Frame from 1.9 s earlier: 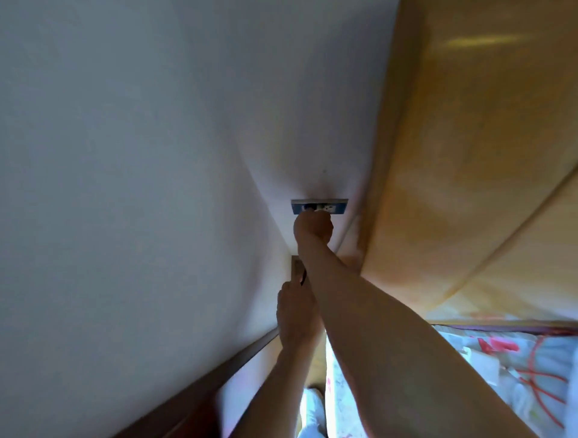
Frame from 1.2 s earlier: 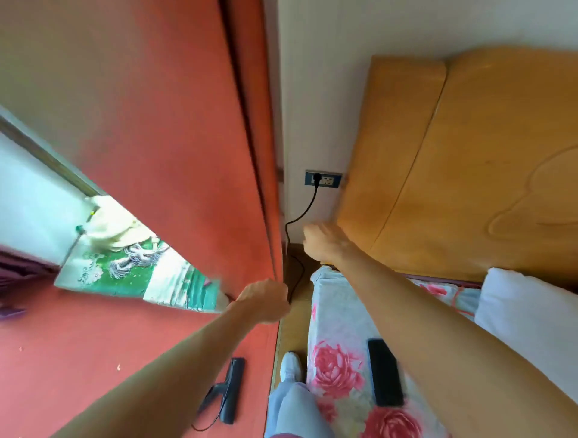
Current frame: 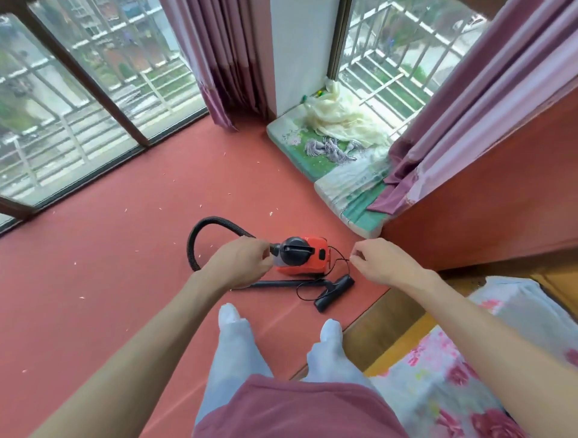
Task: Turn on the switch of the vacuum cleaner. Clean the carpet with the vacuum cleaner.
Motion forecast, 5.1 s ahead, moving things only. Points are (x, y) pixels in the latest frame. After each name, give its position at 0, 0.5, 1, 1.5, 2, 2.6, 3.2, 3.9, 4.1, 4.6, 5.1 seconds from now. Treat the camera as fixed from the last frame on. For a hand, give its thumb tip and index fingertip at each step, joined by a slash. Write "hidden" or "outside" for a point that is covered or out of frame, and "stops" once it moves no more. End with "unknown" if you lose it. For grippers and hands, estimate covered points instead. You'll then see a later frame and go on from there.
black vacuum hose with wand and floor nozzle: (244, 285) (244, 285) (244, 285) (244, 285) (244, 285) (244, 285) (235, 288) (235, 285) (239, 282) (241, 299) (225, 300)
left hand: (266, 254)/(259, 261) (250, 221)/(248, 226) (301, 239)/(298, 240) (302, 242)/(297, 249) (302, 243)/(295, 252) (257, 262)/(257, 261) (233, 290)/(232, 283) (228, 287)/(226, 283) (223, 285)/(225, 279) (187, 290)/(191, 284) (164, 263)/(172, 263)
right hand: (353, 253)/(356, 261) (304, 246)/(302, 252) (317, 261)/(318, 259) (314, 257)/(317, 249) (317, 259)/(317, 254) (295, 272)/(291, 271) (261, 290)/(257, 290) (247, 280)/(246, 284) (241, 275)/(241, 278) (255, 290)/(256, 294) (242, 293)/(245, 297)

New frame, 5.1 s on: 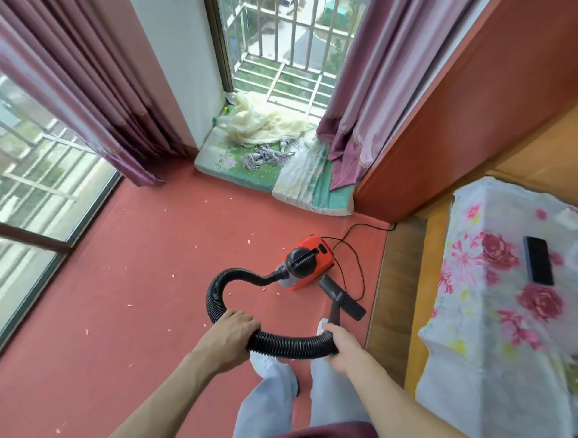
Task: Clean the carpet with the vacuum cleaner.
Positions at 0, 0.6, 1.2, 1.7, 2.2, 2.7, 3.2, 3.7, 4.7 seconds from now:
red canister vacuum cleaner body: (305, 263) (312, 268) (300, 269) (295, 267) stops
black vacuum hose with wand and floor nozzle: (314, 346) (336, 359) (258, 365) (227, 352) (200, 304) (151, 294) (163, 326) (193, 308) (222, 311)
left hand: (236, 354)/(245, 347) (265, 357)/(271, 351) (163, 366)/(173, 350) (146, 317)/(156, 308) (147, 246)/(159, 244) (121, 216)/(140, 221) (130, 267)/(143, 253) (179, 260)/(183, 248) (196, 286)/(193, 280)
right hand: (317, 329)/(320, 330) (340, 345)/(342, 352) (271, 346)/(276, 354) (242, 348)/(249, 356) (215, 296)/(218, 302) (160, 292)/(158, 301) (180, 335)/(176, 342) (212, 316)/(205, 313) (243, 314)/(237, 312)

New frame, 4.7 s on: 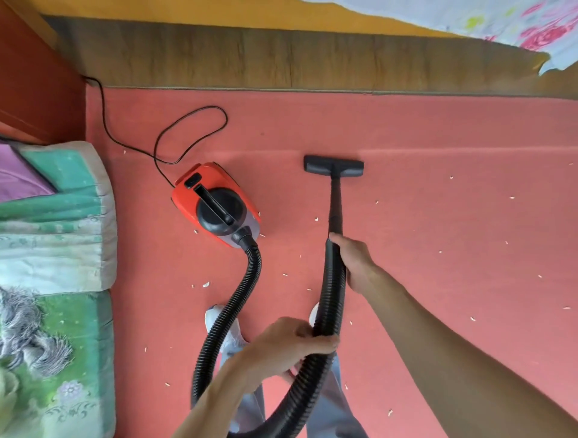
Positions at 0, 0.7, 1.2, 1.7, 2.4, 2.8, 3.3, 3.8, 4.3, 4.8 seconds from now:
black vacuum hose with wand and floor nozzle: (334, 271) (331, 285) (321, 403) outside (274, 436) outside outside (187, 425) (183, 407) (187, 419)
left hand: (342, 340)/(327, 351) (326, 356)/(310, 368) outside outside outside outside outside outside outside outside
right hand: (326, 237)/(325, 248) (324, 252)/(321, 263) (313, 360)/(309, 363) (299, 376)/(297, 385) (292, 385)/(284, 385) outside (240, 403)/(232, 404) (219, 381)/(213, 384) (213, 369)/(209, 375) (223, 367)/(214, 371)

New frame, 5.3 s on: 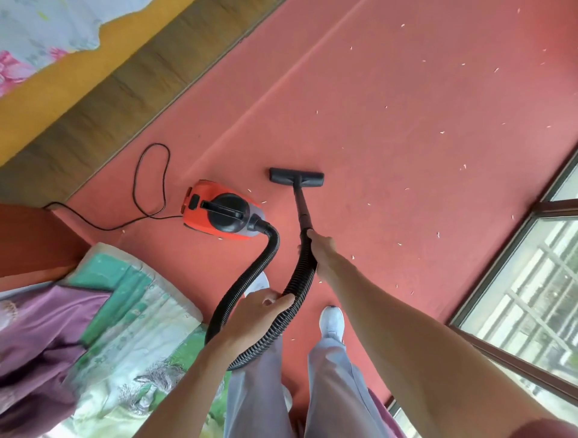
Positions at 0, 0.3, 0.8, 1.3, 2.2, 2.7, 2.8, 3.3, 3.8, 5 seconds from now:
red canister vacuum cleaner body: (222, 210) (222, 210) (222, 210) (222, 210) (222, 210) (222, 210) (222, 210) (222, 210) (222, 210) (253, 208)
black vacuum hose with wand and floor nozzle: (307, 260) (324, 271) (310, 245) (307, 257) (304, 265) (308, 255) (311, 247) (323, 251) (367, 258) (459, 166)
left hand: (294, 295)/(288, 310) (298, 290)/(290, 297) (287, 276)/(276, 285) (296, 277)/(279, 293) (297, 299)/(285, 305) (300, 284)/(285, 298) (303, 273)/(292, 286) (311, 276)/(296, 289) (356, 260)/(342, 263) (467, 137)/(456, 141)
right hand: (306, 235)/(300, 242) (329, 252)/(323, 254) (310, 227)/(305, 233) (303, 237)/(302, 244) (300, 252)/(302, 260) (303, 242)/(301, 250) (306, 233)/(303, 241) (318, 241)/(316, 246) (362, 244)/(356, 250) (446, 173)/(443, 179)

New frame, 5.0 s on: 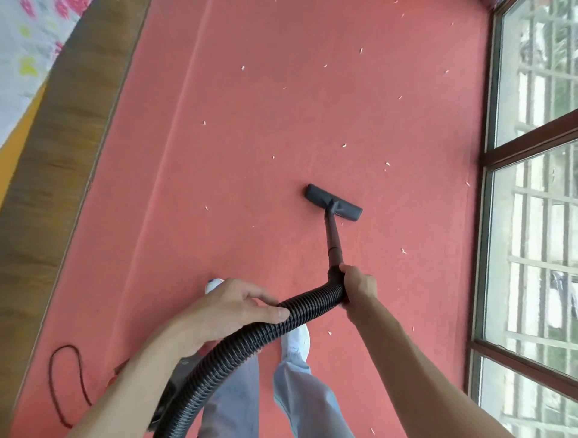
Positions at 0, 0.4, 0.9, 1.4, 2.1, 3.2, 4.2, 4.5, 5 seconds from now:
red canister vacuum cleaner body: (176, 384) (155, 386) stops
black vacuum hose with wand and floor nozzle: (331, 292) (325, 301) (325, 287) (279, 304) (183, 301) (209, 287) (125, 261) (95, 300) (87, 257)
left hand: (291, 314)/(288, 312) (260, 333)/(264, 326) (284, 314)/(283, 317) (207, 335)/(206, 340) (100, 367)/(109, 383) (171, 345)/(174, 372) (53, 300)/(63, 333) outside outside/(4, 332)
right hand: (337, 269)/(338, 277) (330, 282)/(331, 291) (335, 265)/(339, 275) (295, 281)/(298, 291) (209, 275)/(217, 285) (223, 265)/(232, 274) (152, 236)/(166, 241) (138, 278)/(146, 286) (128, 234)/(136, 244)

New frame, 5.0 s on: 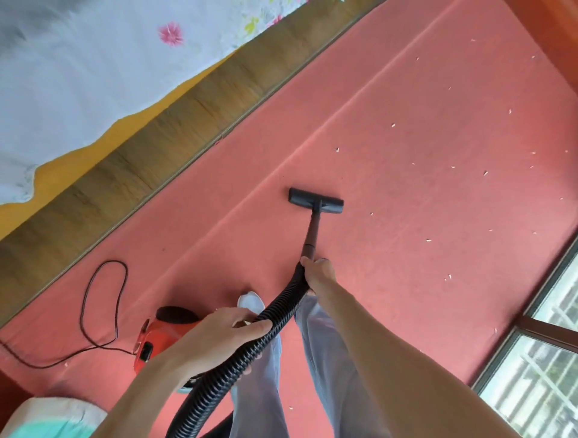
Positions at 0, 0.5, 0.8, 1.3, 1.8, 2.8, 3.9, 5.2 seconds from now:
red canister vacuum cleaner body: (169, 341) (169, 341) (169, 341) (169, 341) (169, 341) (282, 189) (449, 396) (449, 396)
black vacuum hose with wand and floor nozzle: (298, 283) (341, 266) (373, 212) (387, 199) (408, 174) (371, 159) (521, 281) outside
left hand: (271, 323)/(265, 339) (316, 296)/(309, 303) (363, 244)/(354, 247) (372, 233)/(370, 231) (403, 188)/(392, 190) (354, 166)/(351, 172) (528, 313)/(507, 314) outside
right hand: (302, 259)/(303, 270) (337, 249)/(341, 258) (366, 200)/(371, 209) (382, 183)/(379, 197) (402, 166)/(394, 179) (373, 157)/(369, 165) (496, 258)/(492, 266) outside

